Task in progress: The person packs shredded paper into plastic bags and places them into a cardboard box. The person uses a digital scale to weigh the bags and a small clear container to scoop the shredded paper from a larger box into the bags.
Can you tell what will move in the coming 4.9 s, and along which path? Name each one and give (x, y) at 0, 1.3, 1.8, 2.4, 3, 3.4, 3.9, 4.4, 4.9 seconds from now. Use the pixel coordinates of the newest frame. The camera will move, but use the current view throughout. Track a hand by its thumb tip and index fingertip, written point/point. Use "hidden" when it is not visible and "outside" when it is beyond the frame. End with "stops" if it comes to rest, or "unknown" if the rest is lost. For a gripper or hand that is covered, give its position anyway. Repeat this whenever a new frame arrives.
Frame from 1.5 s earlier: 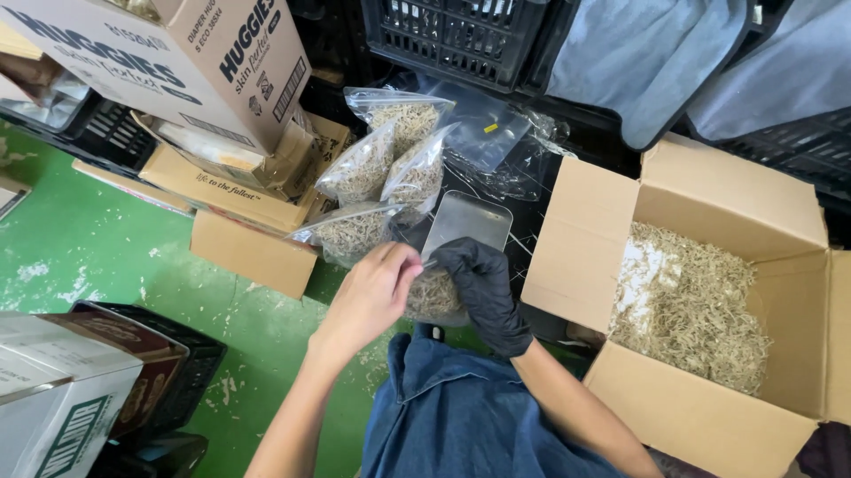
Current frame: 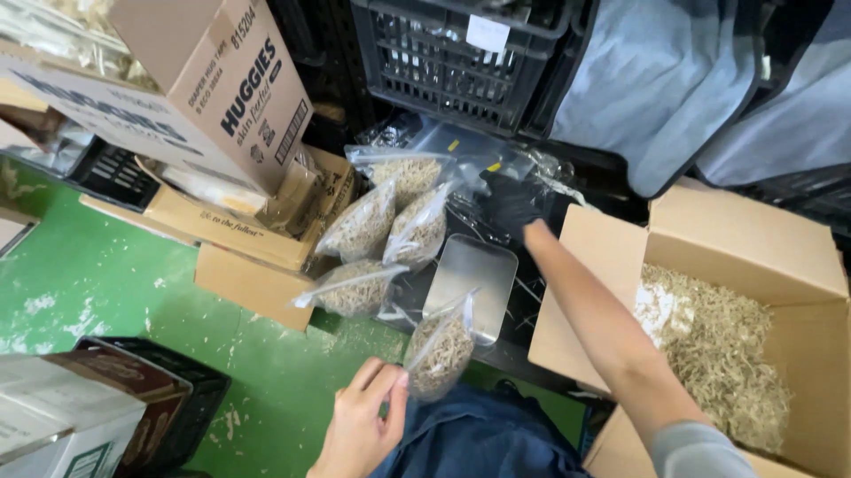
filled zip bag of shreds: (439, 351) (469, 144) (483, 145) (479, 167) stops
clear zip bag: (485, 166) (508, 167) (530, 132) (820, 230) (725, 302) (738, 310) (773, 302) (784, 385) (771, 430)
left hand: (402, 379)/(405, 388) (479, 174)/(472, 167) (502, 171)/(493, 141) (667, 220)/(668, 224) (768, 361)/(727, 356) (717, 375)/(704, 388) (748, 374)/(740, 368) outside (739, 342)/(740, 350)
right hand: (477, 194)/(480, 173) (528, 167)/(535, 169) (568, 144)/(573, 133) outside (735, 350)/(741, 346) (791, 368)/(813, 354) (686, 357)/(684, 339) (684, 364)/(680, 346) (686, 400)/(680, 381)

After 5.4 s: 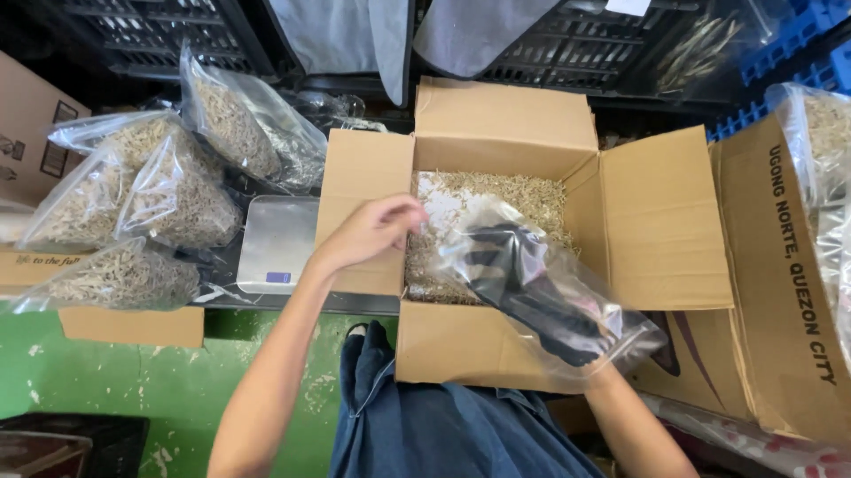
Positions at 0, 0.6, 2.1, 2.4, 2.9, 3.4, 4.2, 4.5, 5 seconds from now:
clear zip bag: (545, 289) (459, 237) (366, 295) (372, 293) (370, 292) (362, 292) (333, 260) (384, 204) (458, 205)
left hand: (416, 217)/(426, 216) (370, 182)/(375, 182) (403, 301)/(355, 202) (413, 302)/(366, 211) (407, 305)/(347, 212) (389, 311)/(331, 202) (291, 321)/(235, 174) (373, 248)/(327, 149) (473, 254)/(450, 181)
right hand: (506, 302)/(501, 290) (487, 304)/(483, 291) (506, 186)/(549, 183) (445, 270)/(436, 238) (417, 247)/(424, 209) (411, 236)/(412, 201) (441, 301)/(447, 302) (499, 311)/(485, 295) (494, 305)/(499, 220)

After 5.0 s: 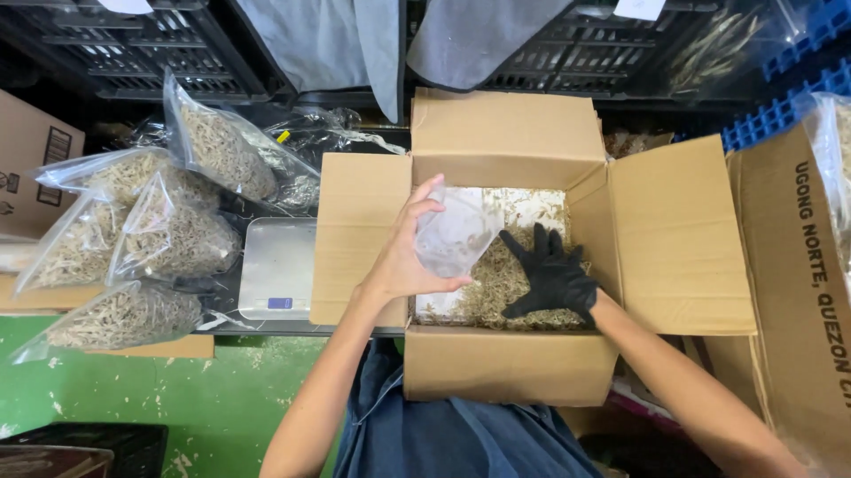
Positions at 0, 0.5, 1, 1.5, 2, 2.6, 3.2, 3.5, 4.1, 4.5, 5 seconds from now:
clear zip bag: (455, 232) (463, 229) (501, 237) (513, 242) (507, 235) (495, 234) (494, 239) (491, 239) (492, 238) (481, 240) (447, 240)
bunch of loose shredded paper: (508, 285) (511, 258) (566, 224) (555, 240) (517, 336) stops
left hand: (473, 282)/(446, 208) (475, 289)/(445, 220) (516, 296)/(487, 225) (518, 291)/(493, 228) (512, 286)/(478, 229) (508, 291)/(482, 234) (503, 286)/(496, 207) (500, 286)/(503, 208) (493, 287)/(507, 195) (486, 282)/(497, 191) (461, 300)/(446, 214)
right hand: (498, 322)/(502, 232) (507, 283)/(506, 233) (543, 250)/(526, 187) (526, 242)/(511, 185) (526, 187)/(533, 134) (521, 203)/(513, 182) (524, 193)/(515, 182) (522, 272)/(525, 264) (479, 282)/(483, 247) (498, 244)/(499, 244) (476, 253)/(480, 204)

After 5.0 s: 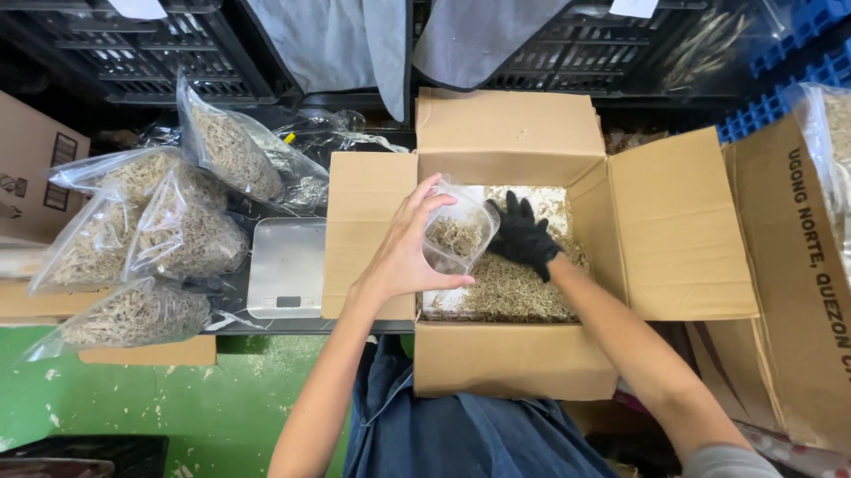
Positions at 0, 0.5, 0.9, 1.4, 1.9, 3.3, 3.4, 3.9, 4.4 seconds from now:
clear zip bag: (457, 228) (459, 225) (469, 221) (513, 224) (516, 224) (490, 226) (495, 227) (493, 238) (476, 225)
bunch of loose shredded paper: (516, 285) (516, 285) (519, 233) (528, 208) (535, 291) stops
left hand: (472, 287)/(456, 203) (476, 283)/(453, 208) (485, 275)/(453, 211) (527, 277)/(494, 214) (524, 279)/(493, 220) (506, 279)/(474, 222) (507, 281)/(474, 224) (506, 286)/(473, 229) (492, 281)/(453, 224)
right hand: (481, 248)/(484, 200) (503, 317)/(482, 266) (516, 264)/(511, 213) (548, 240)/(504, 168) (531, 165)/(526, 143) (514, 247)/(519, 241) (513, 223)/(522, 220) (479, 192)/(486, 202) (525, 306)/(529, 255)

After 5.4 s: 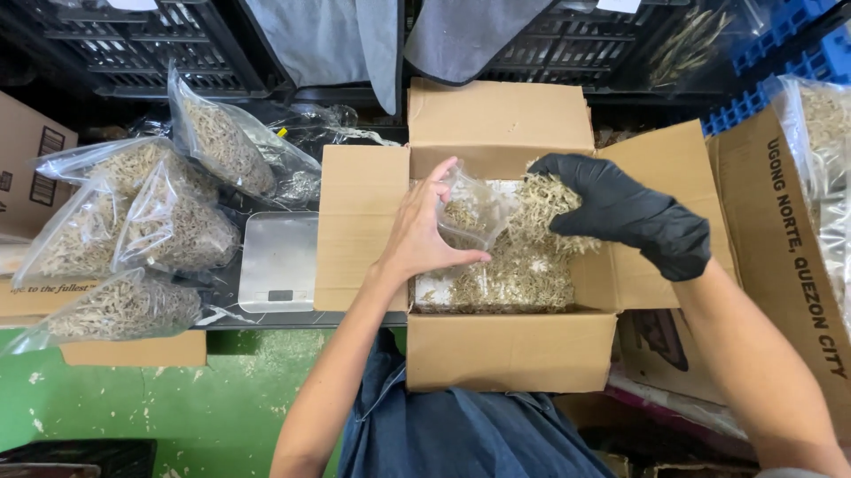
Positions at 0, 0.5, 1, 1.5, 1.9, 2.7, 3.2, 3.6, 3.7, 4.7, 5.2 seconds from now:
clear zip bag: (472, 210) (496, 218) (501, 215) (485, 213) (476, 222) (470, 220) (460, 217) (450, 214) (443, 217) (463, 134) (468, 136)
bunch of loose shredded paper: (548, 210) (507, 210) (516, 203) (485, 200) (486, 271) stops
left hand: (490, 262)/(450, 205) (516, 264)/(483, 209) (511, 267)/(477, 205) (505, 263)/(468, 209) (503, 261)/(462, 206) (494, 265)/(457, 202) (482, 267)/(451, 196) (452, 247)/(428, 208) (439, 236)/(417, 203) (436, 139)/(427, 147) (444, 141)/(430, 156)
right hand: (549, 229)/(536, 167) (512, 232)/(468, 160) (516, 242)/(504, 139) (498, 222)/(487, 202) (472, 211)/(473, 207) (459, 224)/(463, 218) (486, 245)/(489, 235) (496, 158)/(496, 139) (508, 165)/(505, 154) (435, 307)/(414, 278) (416, 293)/(405, 248)

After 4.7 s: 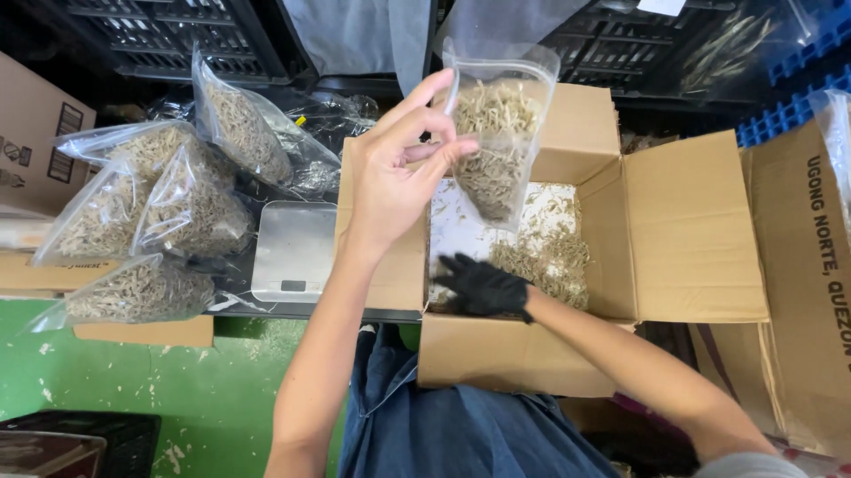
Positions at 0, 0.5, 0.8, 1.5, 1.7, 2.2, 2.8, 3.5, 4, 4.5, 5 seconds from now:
clear zip bag: (497, 139) (501, 141) (491, 187) (480, 203) (487, 204) (497, 206) (511, 209) (513, 222) (503, 218) (477, 218) (468, 211)
bunch of loose shredded paper: (543, 266) (543, 266) (543, 266) (517, 275) (505, 278) (499, 284) (653, 214) (578, 226) (538, 233) hidden hidden
left hand: (469, 142)/(459, 151) (476, 145)/(461, 159) (479, 193)/(465, 192) (468, 224)/(467, 221) (477, 226)/(477, 223) (481, 227)/(490, 225) (500, 223)/(510, 222) (508, 223)/(513, 222) (494, 220)/(490, 220) (469, 216)/(463, 218) (454, 209)/(450, 212)
right hand: (447, 308)/(426, 277) (427, 291)/(418, 246) (518, 318)/(495, 301) (496, 316)/(507, 263) (491, 312)/(498, 264) (503, 297)/(491, 265) (576, 209)/(608, 168) (526, 223)/(536, 171) (530, 229)/(523, 201) (514, 206)/(516, 202) (485, 210)/(470, 207)

